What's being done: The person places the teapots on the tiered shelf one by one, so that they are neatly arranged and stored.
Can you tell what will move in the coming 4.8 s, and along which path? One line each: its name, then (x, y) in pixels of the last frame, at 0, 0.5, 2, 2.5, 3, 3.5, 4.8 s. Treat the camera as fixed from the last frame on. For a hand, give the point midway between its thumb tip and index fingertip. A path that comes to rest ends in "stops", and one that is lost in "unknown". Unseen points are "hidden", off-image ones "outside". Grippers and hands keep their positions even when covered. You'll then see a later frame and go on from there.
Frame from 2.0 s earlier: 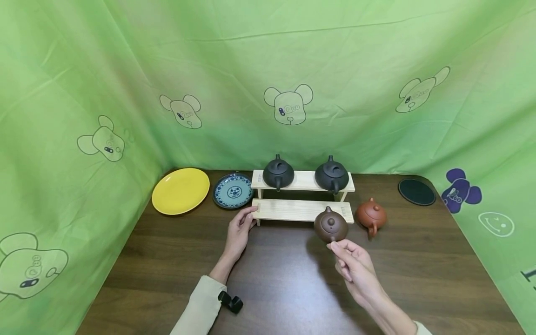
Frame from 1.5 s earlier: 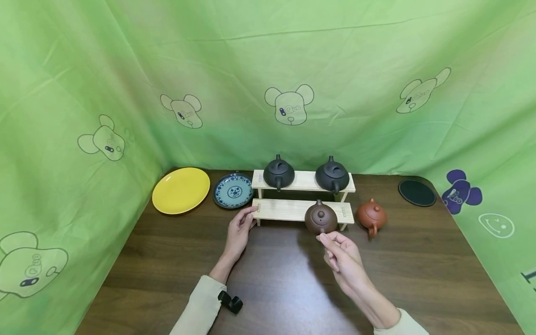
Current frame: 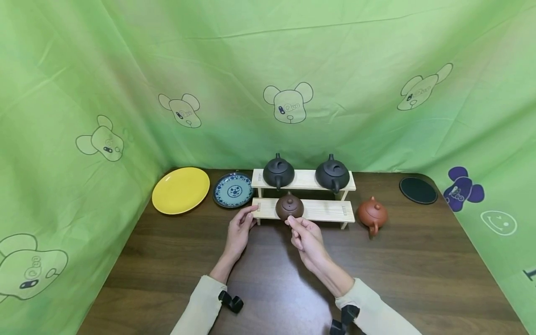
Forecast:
right hand: (291, 222) (285, 218) (286, 220) (299, 229) (317, 237) (338, 242) (387, 234)

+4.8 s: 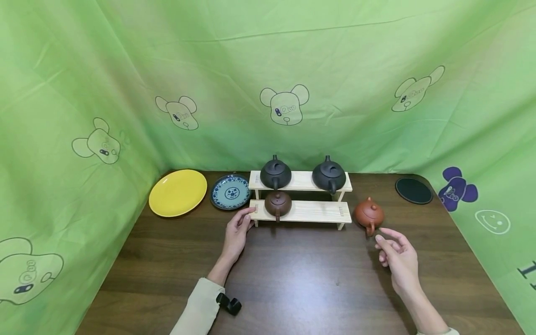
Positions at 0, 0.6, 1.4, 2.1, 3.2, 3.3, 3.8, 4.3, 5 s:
orange-red clay teapot: (369, 214) (369, 214) (369, 214) (373, 215) (366, 216) (362, 217) (350, 220) (340, 216) (330, 208)
right hand: (384, 235) (379, 234) (376, 230) (379, 230) (370, 235) (368, 236) (355, 240) (345, 236) (337, 227)

